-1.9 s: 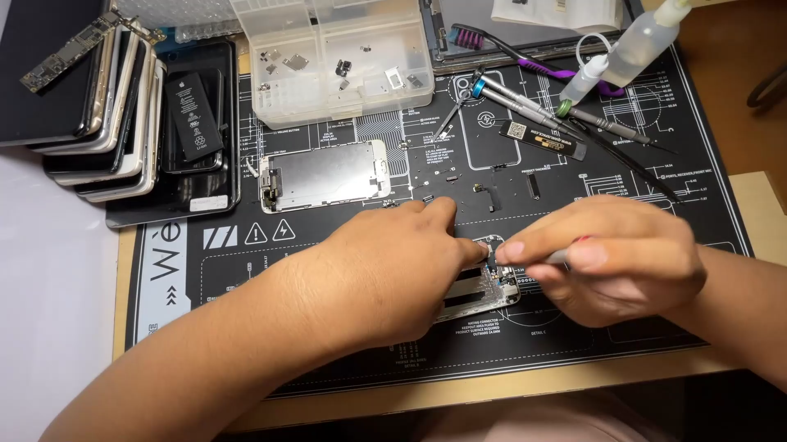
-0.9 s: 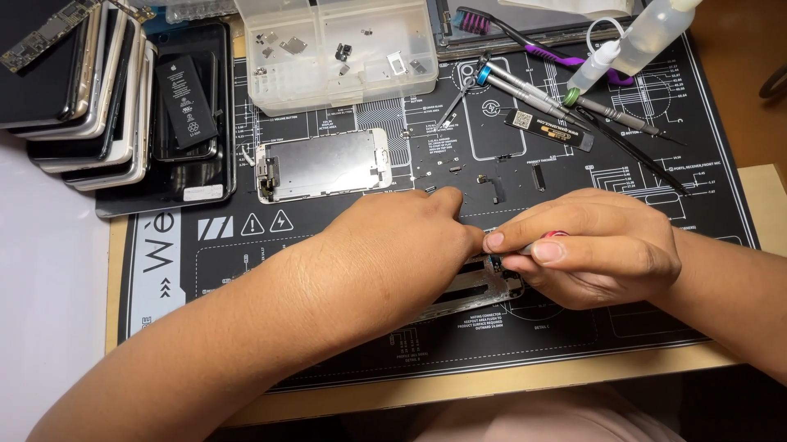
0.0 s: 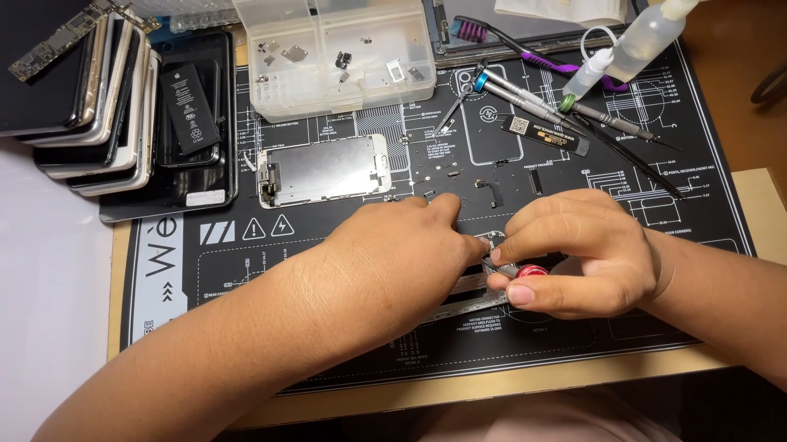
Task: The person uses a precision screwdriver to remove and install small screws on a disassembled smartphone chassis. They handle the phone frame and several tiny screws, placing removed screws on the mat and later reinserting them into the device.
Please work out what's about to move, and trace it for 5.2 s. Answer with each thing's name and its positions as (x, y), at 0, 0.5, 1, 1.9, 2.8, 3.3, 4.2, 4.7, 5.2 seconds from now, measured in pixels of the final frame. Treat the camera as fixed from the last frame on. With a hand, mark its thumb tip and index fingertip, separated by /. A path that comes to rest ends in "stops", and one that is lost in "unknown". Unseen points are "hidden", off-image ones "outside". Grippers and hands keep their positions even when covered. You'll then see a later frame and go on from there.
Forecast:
silver precision screwdriver with red cap: (510, 270) (516, 280) (518, 267) (508, 242) (505, 238) (577, 124) (548, 76) (558, 111) (567, 98)
open smartphone chassis: (465, 291) (470, 291) (477, 286) (478, 282) (483, 280) (492, 274) (491, 273) (495, 273) (449, 283)
left hand: (455, 276)/(466, 264) (436, 281)/(465, 265) (435, 296)/(447, 275) (439, 297)/(447, 273) (440, 305)/(463, 256) (440, 305)/(454, 274) (446, 305)/(468, 258) (451, 305)/(470, 257) (475, 172)/(459, 173)
right hand: (501, 281)/(511, 294) (534, 296)/(518, 299) (512, 279)/(520, 286) (520, 255)/(520, 235) (510, 250)/(517, 222) (573, 138)/(654, 93) (544, 84)/(594, 26) (552, 113)/(604, 45) (563, 92)/(625, 20)

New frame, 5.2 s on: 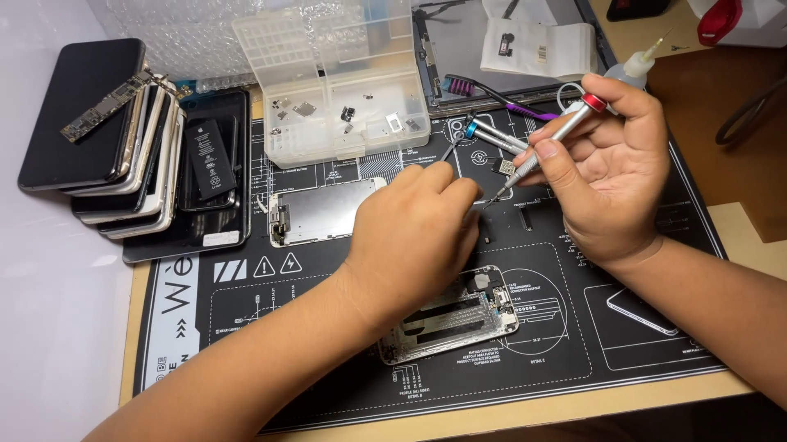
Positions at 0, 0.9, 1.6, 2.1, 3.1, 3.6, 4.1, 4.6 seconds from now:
silver precision screwdriver with red cap: (545, 149) (553, 144) (568, 157) (563, 167) (560, 166) (555, 167) (558, 172) (530, 260)
left hand: (468, 213)/(453, 214) (481, 205)/(450, 217) (483, 202)/(464, 203) (486, 204)/(465, 207) (484, 202)/(464, 206) (485, 204)/(466, 202) (493, 298)/(496, 323) (540, 347)/(477, 283)
right hand: (540, 144)/(587, 86) (548, 137)/(602, 87) (567, 156)/(644, 111) (558, 170)/(635, 129) (552, 172)/(630, 126) (549, 172)/(622, 127) (553, 181)/(629, 133) (516, 274)/(563, 249)

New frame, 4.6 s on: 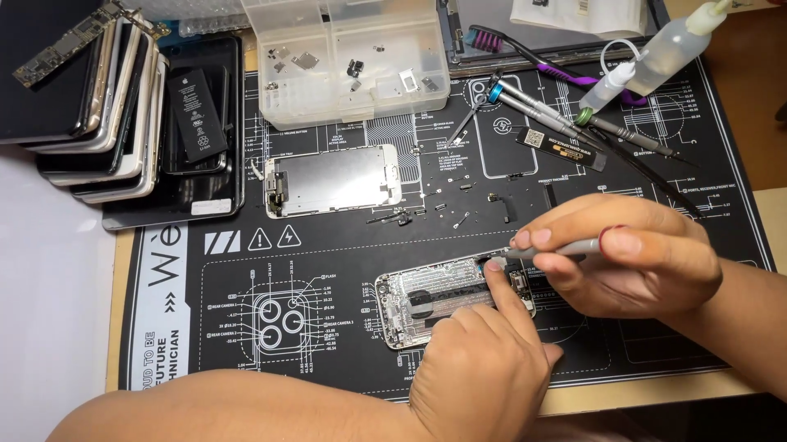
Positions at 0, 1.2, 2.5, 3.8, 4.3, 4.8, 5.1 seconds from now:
silver precision screwdriver with red cap: (566, 248) (522, 255) (501, 250) (506, 245) (593, 204) (587, 181) (600, 176)
open smartphone chassis: (453, 297) (448, 294) (447, 295) (442, 294) (446, 294) (469, 300) (469, 300)
left hand: (554, 335)/(493, 266) (554, 339)/(492, 293) (501, 312)/(494, 264) (495, 302)/(482, 265) (519, 299)/(484, 264) (500, 291)/(503, 307) (436, 240)/(448, 240)
right hand: (545, 262)/(613, 240) (501, 272)/(540, 261) (496, 268)/(514, 243) (508, 255)/(524, 235) (565, 221)/(667, 200) (565, 192)/(672, 160) (574, 186)/(690, 149)

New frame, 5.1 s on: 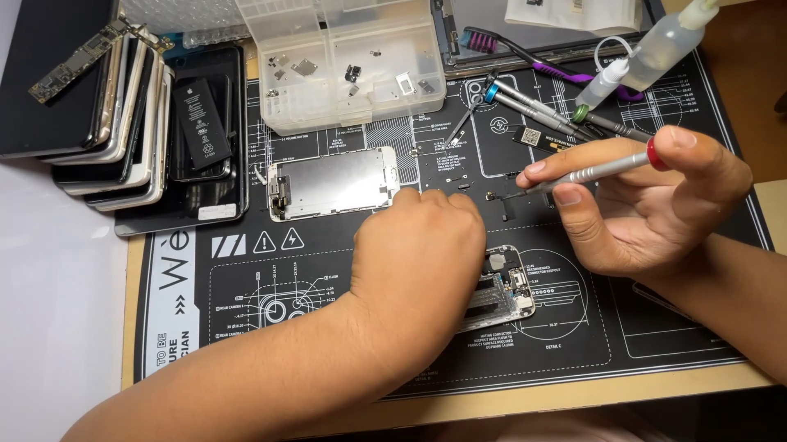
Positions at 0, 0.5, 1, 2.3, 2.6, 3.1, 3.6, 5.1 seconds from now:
silver precision screwdriver with red cap: (588, 174) (581, 179) (625, 186) (635, 202) (640, 200) (635, 201) (598, 211) (540, 311)
left hand: (435, 239)/(446, 240) (439, 234)/(449, 233) (519, 174)/(508, 191) (543, 183)/(548, 185) (554, 193)/(558, 186) (538, 174)/(543, 176) (520, 177)/(484, 191) (438, 270)/(448, 261)
right hand: (565, 184)/(669, 147) (561, 190)/(660, 147) (604, 176)/(604, 156) (567, 171)/(576, 168) (573, 169)/(578, 168) (573, 176)/(576, 175) (541, 188)/(545, 178) (506, 296)/(491, 275)

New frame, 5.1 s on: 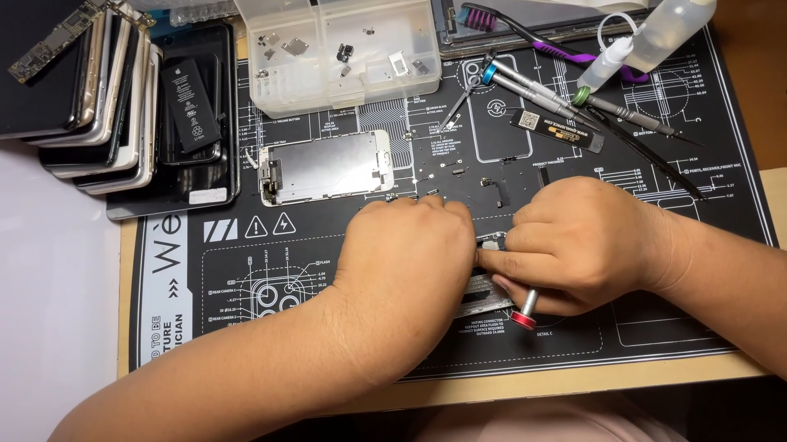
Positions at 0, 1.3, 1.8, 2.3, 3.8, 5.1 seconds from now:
silver precision screwdriver with red cap: (531, 298) (681, 205) (564, 129) (520, 142) stops
open smartphone chassis: (473, 292) (453, 286) stops
left hand: (432, 256)/(442, 247) (436, 235)/(436, 245) (449, 244)/(410, 236) (454, 247)/(412, 235) stops
right hand: (497, 283)/(483, 262) (646, 201)/(604, 209) (526, 147)/(537, 88) (494, 169)/(541, 74) (502, 163)/(538, 67) (498, 164)/(540, 70)

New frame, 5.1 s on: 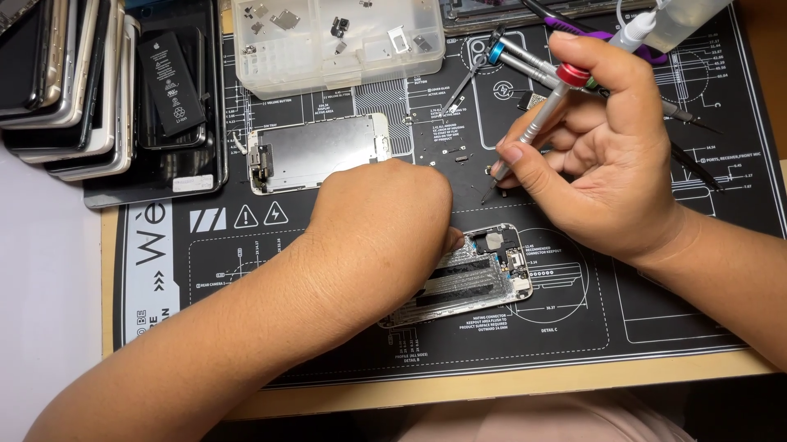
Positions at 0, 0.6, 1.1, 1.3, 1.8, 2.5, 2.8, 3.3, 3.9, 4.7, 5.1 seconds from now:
silver precision screwdriver with red cap: (534, 129) (529, 127) (528, 127) (527, 127) (538, 128) (616, 147) (617, 318) (556, 302) (535, 294) (519, 306) (506, 312)
open smartphone chassis: (457, 279) (457, 279) (457, 280) (458, 280) (466, 279) (460, 289) (450, 285) (444, 278) (443, 276) (437, 276) (435, 275)
left hand: (459, 241)/(417, 228) (445, 230)/(432, 228) (423, 235)/(434, 229) (420, 229)/(433, 229) (433, 262)/(435, 218) (450, 233)/(429, 249) (440, 233)/(439, 252) (416, 232)/(423, 252) (421, 232)/(407, 254) stops
right hand: (507, 151)/(559, 46) (509, 147)/(556, 45) (507, 149)/(553, 48) (506, 148)/(551, 47) (516, 147)/(571, 47) (572, 165)/(725, 70) (721, 394)/(571, 284) (619, 350)/(530, 283) (579, 332)/(513, 278) (557, 360)/(512, 293) (531, 370)/(506, 304)

